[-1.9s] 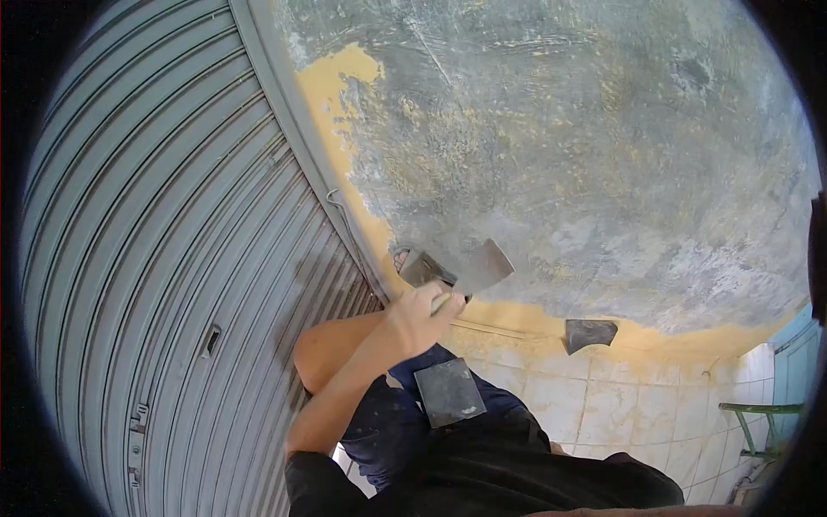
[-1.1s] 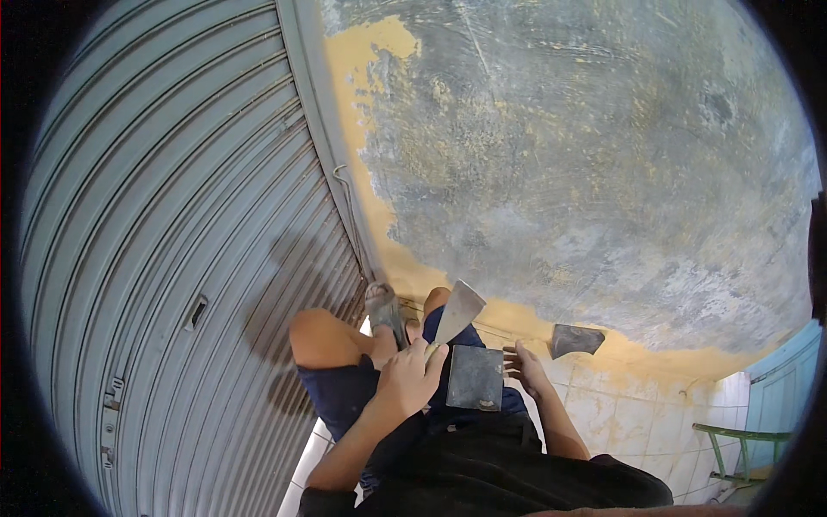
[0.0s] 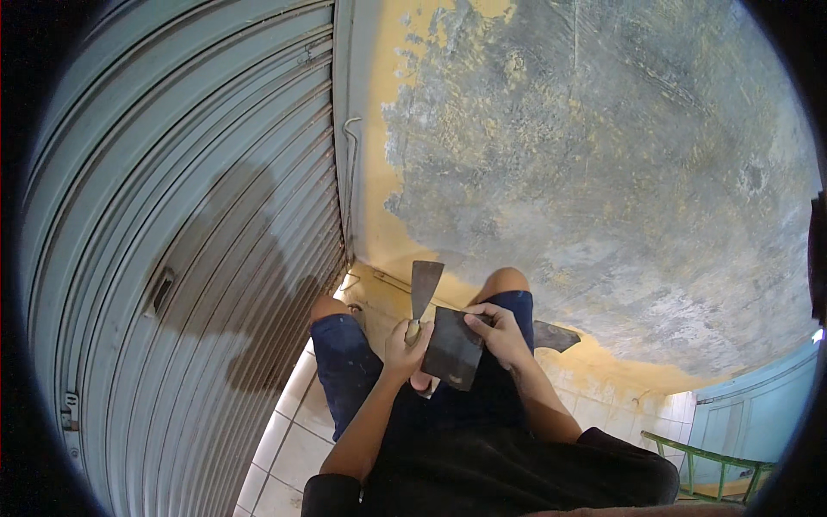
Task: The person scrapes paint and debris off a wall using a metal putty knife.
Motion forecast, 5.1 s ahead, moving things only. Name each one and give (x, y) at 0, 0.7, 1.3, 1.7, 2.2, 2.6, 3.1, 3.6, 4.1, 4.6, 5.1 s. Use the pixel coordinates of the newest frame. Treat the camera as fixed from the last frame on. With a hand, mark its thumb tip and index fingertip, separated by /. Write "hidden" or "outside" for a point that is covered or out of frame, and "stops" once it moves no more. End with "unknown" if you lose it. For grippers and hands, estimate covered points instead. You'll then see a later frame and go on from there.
metal putty knife: (420, 300) (437, 302) (463, 300) (456, 330) (457, 246) (477, 232) (550, 115) (549, 88) (536, 87) (541, 85) (520, 82)
dark square sandpaper sheet: (454, 348) (473, 310) (456, 325) (456, 308) (538, 116) (550, 41) hidden hidden hidden hidden hidden
left hand: (429, 326)/(423, 333) (432, 335)/(425, 332) (429, 341)/(424, 331) (405, 311)/(419, 304) (448, 236)/(456, 247) (459, 218)/(471, 239) (523, 98)/(535, 131) (528, 67)/(542, 97) (516, 69)/(531, 96) (512, 76)/(527, 99) (498, 79)/(515, 95)
right hand: (466, 319)/(463, 315) (449, 307)/(448, 311) (471, 291)/(466, 292) (454, 337)/(457, 328) (461, 265)/(455, 237) (498, 242)/(482, 238) (570, 111)/(546, 111) (569, 90)/(550, 91) (557, 87)/(543, 90) (564, 82)/(551, 81) (543, 76)/(532, 73)

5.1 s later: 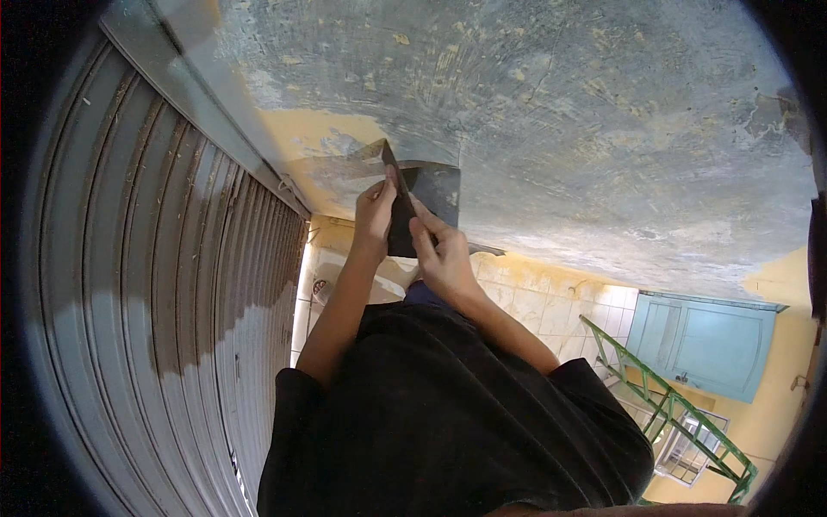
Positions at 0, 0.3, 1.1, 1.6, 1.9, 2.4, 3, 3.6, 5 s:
metal putty knife: (407, 198) (398, 196) (413, 198) (412, 195) (414, 190) (392, 188) (422, 209) (411, 194) (404, 197)
left hand: (392, 174)/(407, 190) (384, 174)/(397, 185) (398, 168)/(410, 194) (394, 164)/(408, 186) (396, 164)/(411, 184) (375, 168)/(383, 206) (401, 179)/(411, 204) (396, 170)/(416, 188) (390, 174)/(407, 199)
right hand: (418, 226)/(416, 199) (409, 221)/(405, 193) (421, 230)/(419, 200) (416, 221)/(412, 193) (424, 216)/(419, 189) (413, 216)/(409, 196) (437, 251)/(436, 225) (427, 224)/(424, 200) (421, 229)/(418, 204)

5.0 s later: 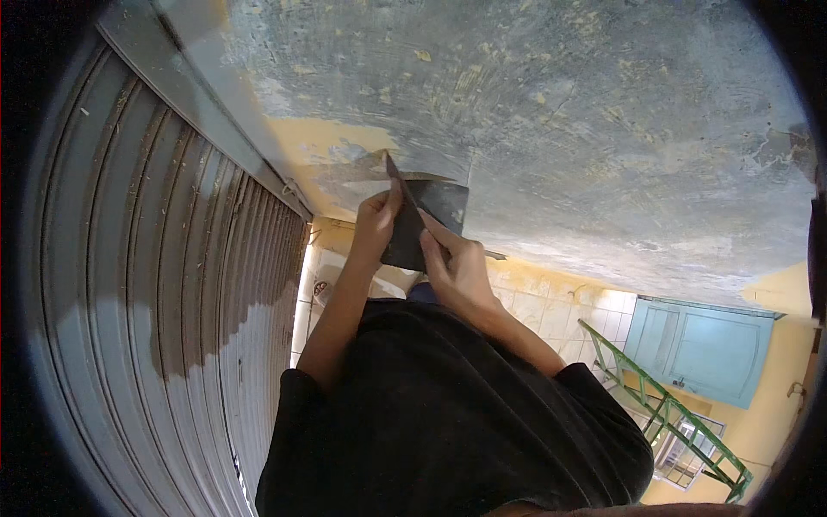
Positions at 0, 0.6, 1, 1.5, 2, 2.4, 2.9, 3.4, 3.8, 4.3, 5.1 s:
left hand: (399, 183)/(415, 207) (397, 180)/(415, 201) (395, 185)/(412, 206) (395, 174)/(412, 193) (404, 181)/(420, 202) (411, 181)/(423, 206) (395, 172)/(412, 199) (406, 177)/(420, 202) (400, 172)/(413, 197) (387, 168)/(407, 198) (399, 170)/(413, 196)
right hand: (431, 240)/(427, 215) (429, 235)/(424, 208) (425, 240)/(421, 218) (428, 223)/(423, 200) (433, 241)/(431, 214) (442, 240)/(439, 212) (424, 226)/(421, 202) (439, 241)/(438, 211) (434, 230)/(429, 203) (419, 228)/(414, 202) (438, 235)/(433, 207)

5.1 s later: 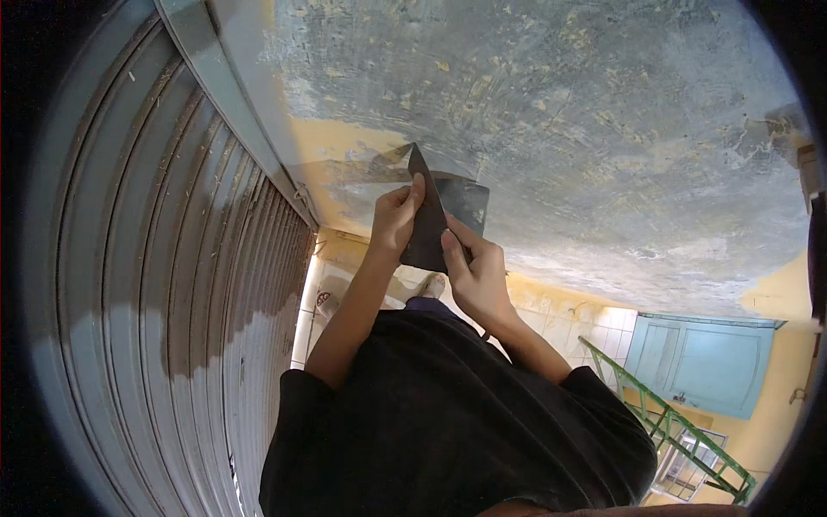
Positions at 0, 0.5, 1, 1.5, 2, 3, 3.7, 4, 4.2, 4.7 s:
metal putty knife: (434, 204) (411, 199) (427, 201) (413, 196) (425, 197) (424, 196) (421, 203) (419, 197) (428, 199) (412, 195)
dark square sandpaper sheet: (445, 224) (430, 217) (437, 221) (428, 216) (436, 217) (436, 216) (435, 221) (436, 213) (444, 217) (430, 213)
left hand: (409, 175)/(421, 201) (395, 172)/(412, 200) (407, 174)/(414, 201) (400, 171)/(414, 201) (411, 171)/(419, 204) (417, 175)/(422, 204) (411, 172)/(424, 196) (406, 167)/(422, 194) (409, 168)/(426, 196) (394, 163)/(412, 191)
right hand: (445, 234)/(441, 209) (424, 225)/(420, 201) (437, 229)/(431, 207) (427, 224)/(421, 202) (440, 230)/(432, 210) (444, 232)/(436, 212) (437, 240)/(433, 215) (438, 226)/(434, 199) (443, 227)/(437, 198) (430, 225)/(423, 200)

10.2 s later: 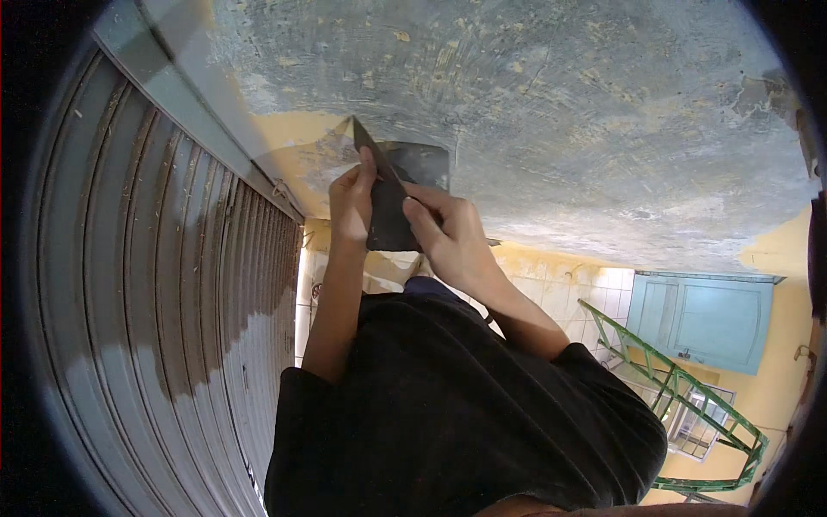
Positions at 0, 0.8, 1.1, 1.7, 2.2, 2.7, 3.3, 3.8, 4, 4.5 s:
metal putty knife: (389, 176) (382, 174) (386, 177) (386, 179) (371, 175) (384, 174) (383, 173) (364, 168) (403, 177) (436, 203)
dark square sandpaper sheet: (408, 196) (402, 196) (405, 197) (403, 201) (391, 194) (403, 195) (402, 197) (388, 191) (417, 200) (432, 227)
left hand: (371, 150)/(390, 174) (358, 147)/(380, 172) (360, 149)/(380, 175) (352, 152)/(370, 179) (348, 149)/(370, 177) (354, 148)/(373, 168) (354, 150)/(373, 169) (343, 145)/(364, 174) (371, 155)/(386, 170) (418, 178)/(421, 205)
right hand: (414, 205)/(403, 187) (406, 202)/(396, 188) (405, 202)/(395, 187) (403, 202)/(393, 188) (397, 198)/(389, 178) (399, 201)/(390, 184) (398, 200)/(387, 184) (389, 195)/(379, 179) (415, 204)/(403, 189) (455, 231)/(443, 214)

